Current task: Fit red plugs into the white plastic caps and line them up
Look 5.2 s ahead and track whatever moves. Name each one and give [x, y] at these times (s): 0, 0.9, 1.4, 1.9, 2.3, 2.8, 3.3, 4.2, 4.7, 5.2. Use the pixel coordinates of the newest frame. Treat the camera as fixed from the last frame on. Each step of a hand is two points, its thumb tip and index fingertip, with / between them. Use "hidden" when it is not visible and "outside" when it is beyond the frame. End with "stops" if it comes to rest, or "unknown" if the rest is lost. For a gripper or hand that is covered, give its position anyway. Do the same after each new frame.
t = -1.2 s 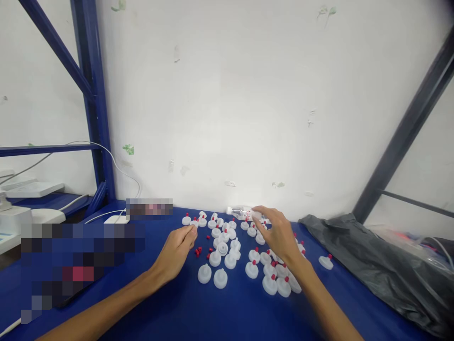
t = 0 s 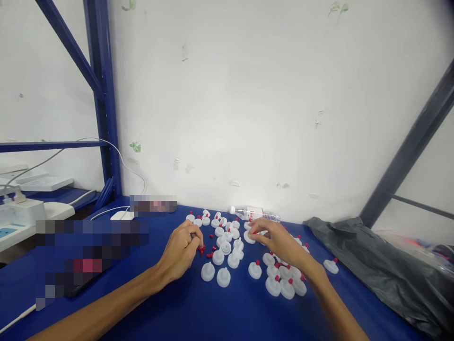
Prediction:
white plastic cap: [250, 237] [224, 250] [222, 240] [220, 250] [223, 245] [254, 234] [252, 254] hidden hidden hidden
white plastic cap: [255, 270] [255, 270] [255, 270] [255, 270] [255, 270] [255, 270] [255, 270] [241, 247] [227, 253] [222, 254]
left hand: [196, 238]/[198, 257] [219, 253]/[212, 265] [218, 236]/[209, 259] [215, 246]/[205, 262] [217, 237]/[206, 258] [204, 230]/[203, 241] [202, 240]/[208, 237] [205, 236]/[210, 238] [220, 254]/[220, 260] [219, 252]/[215, 259]
right hand: [251, 234]/[252, 238] [217, 264]/[220, 237] [224, 244]/[215, 234] [216, 254]/[216, 247] [225, 251]/[221, 240] [249, 234]/[248, 234] [251, 240]/[250, 242] [242, 240]/[235, 226] [225, 259]/[217, 236] [221, 262]/[215, 245]

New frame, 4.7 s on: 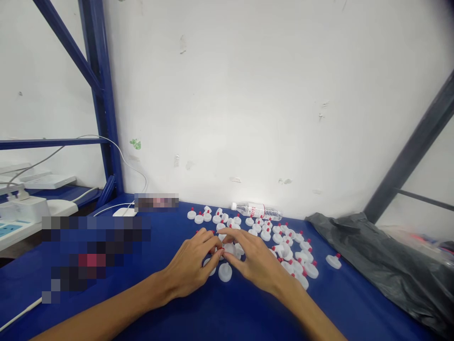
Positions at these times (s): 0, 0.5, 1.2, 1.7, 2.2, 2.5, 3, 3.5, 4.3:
white plastic cap: [228, 248] [223, 250] [266, 211] [254, 233] hidden hidden hidden hidden hidden
white plastic cap: [207, 217] [207, 217] [207, 217] [207, 217] [207, 217] [198, 220] [199, 227] [213, 222] [245, 217]
left hand: [220, 249]/[221, 256] [220, 247]/[216, 254] [211, 229]/[204, 245] [203, 236]/[211, 234] [200, 228]/[207, 220] [194, 220]/[199, 212] [201, 221]/[203, 220] [209, 221]/[206, 225] [205, 228]/[209, 227]
right hand: [226, 255]/[218, 232] [222, 257]/[216, 241] [262, 216]/[262, 207] [253, 230]/[252, 231] [250, 233]/[247, 235] [249, 228]/[247, 233] [241, 230]/[237, 232] [207, 228]/[205, 213] [243, 217]/[244, 214]

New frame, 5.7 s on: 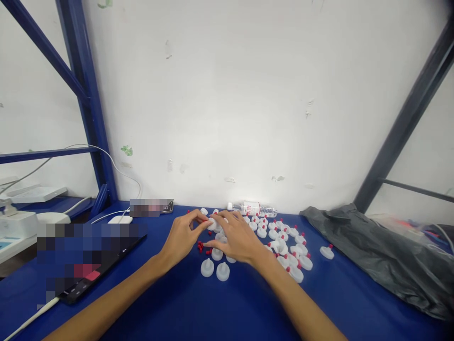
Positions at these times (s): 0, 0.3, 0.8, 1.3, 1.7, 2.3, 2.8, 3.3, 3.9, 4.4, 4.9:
white plastic cap: [211, 224] [218, 228] [213, 217] [215, 227] [216, 230] [217, 218] [230, 214] [224, 232] [243, 201] [241, 213] [242, 221]
left hand: [210, 222]/[207, 224] [211, 227]/[209, 232] [207, 213]/[200, 231] [209, 221]/[203, 237] [208, 227]/[205, 235] [209, 217]/[203, 236] [207, 232]/[210, 236] [219, 237]/[218, 236] [213, 223]/[205, 241] [209, 234]/[209, 236] [212, 227]/[218, 215]
right hand: [208, 238]/[211, 218] [211, 231]/[211, 222] [210, 222]/[210, 212] [211, 230]/[211, 219] [210, 236]/[211, 227] [217, 226]/[217, 213] [231, 207]/[227, 219] [222, 213]/[220, 226] [241, 199]/[236, 204] [236, 215]/[236, 208] [239, 220]/[236, 214]

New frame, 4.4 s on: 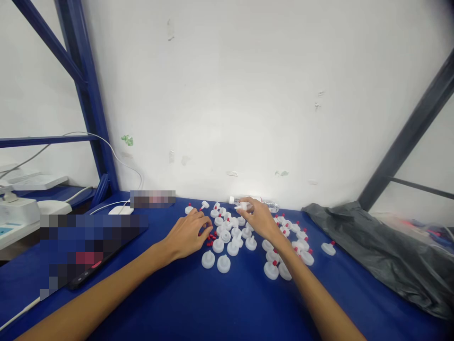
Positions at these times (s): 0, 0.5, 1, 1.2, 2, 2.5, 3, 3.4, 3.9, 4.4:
white plastic cap: [214, 213] [212, 215] [210, 217] [204, 221] [218, 222] [218, 215] [245, 208] [242, 217] hidden hidden
left hand: [210, 227]/[211, 228] [214, 219]/[220, 208] [207, 216]/[219, 211] [205, 216]/[213, 213] [213, 216]/[212, 219] [214, 210]/[208, 225] [206, 219]/[207, 225] [208, 224]/[211, 227] [213, 221]/[216, 220] [215, 222]/[213, 225]
right hand: [239, 209]/[239, 202] [242, 214]/[238, 208] [228, 218]/[223, 216] [228, 218]/[224, 218] [216, 227]/[212, 215] [220, 218]/[210, 209] [245, 210]/[246, 204] [232, 217]/[232, 216] [228, 216]/[225, 213] [219, 228]/[214, 215]

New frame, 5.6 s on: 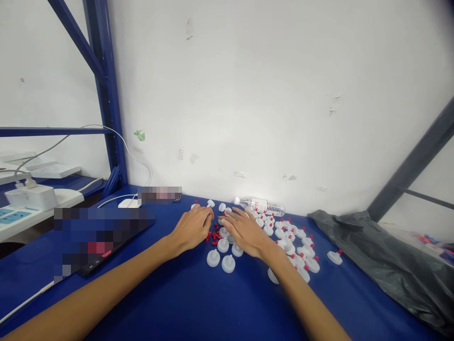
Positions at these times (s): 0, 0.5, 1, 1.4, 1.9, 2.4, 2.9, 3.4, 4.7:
white plastic cap: [195, 206] [195, 206] [196, 206] [197, 207] [198, 208] [223, 218] [257, 213] hidden hidden
white plastic cap: [211, 203] [211, 203] [211, 203] [211, 203] [211, 203] [211, 203] [211, 203] [211, 203] [248, 205]
left hand: [211, 215]/[213, 221] [218, 216]/[217, 218] [209, 209]/[204, 221] [197, 208]/[203, 209] [202, 205]/[202, 207] [221, 212]/[215, 225] [208, 215]/[205, 222] [207, 208]/[212, 207] [214, 208]/[211, 223]
right hand: [226, 224]/[219, 219] [225, 224]/[221, 221] [233, 219]/[231, 218] [230, 219]/[225, 221] [227, 219]/[223, 218] [223, 222]/[219, 210] [258, 217]/[253, 210] [239, 215]/[235, 219] [249, 198]/[253, 207]

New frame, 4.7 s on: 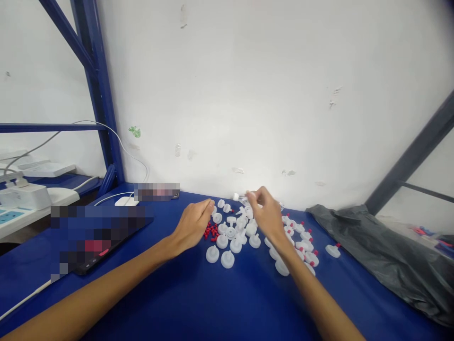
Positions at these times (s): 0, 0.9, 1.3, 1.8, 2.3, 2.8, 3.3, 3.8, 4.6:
white plastic cap: hidden hidden [227, 212] [228, 213] [224, 216] [241, 204] hidden hidden hidden
white plastic cap: hidden hidden hidden hidden hidden [228, 208] [228, 208] [224, 201] [223, 195]
left hand: [213, 204]/[209, 220] [207, 211]/[209, 211] [221, 213]/[223, 210] [228, 209]/[215, 222] [221, 211]/[216, 221] [214, 200]/[206, 218] [206, 216]/[206, 221] [207, 210]/[210, 209] [208, 198]/[203, 214]
right hand: [248, 194]/[252, 203] [243, 206]/[242, 211] [223, 219]/[220, 203] [227, 217]/[220, 206] [222, 220]/[217, 203] [238, 208]/[232, 199] [238, 203]/[236, 206] [227, 203]/[227, 208] [225, 200]/[220, 191]

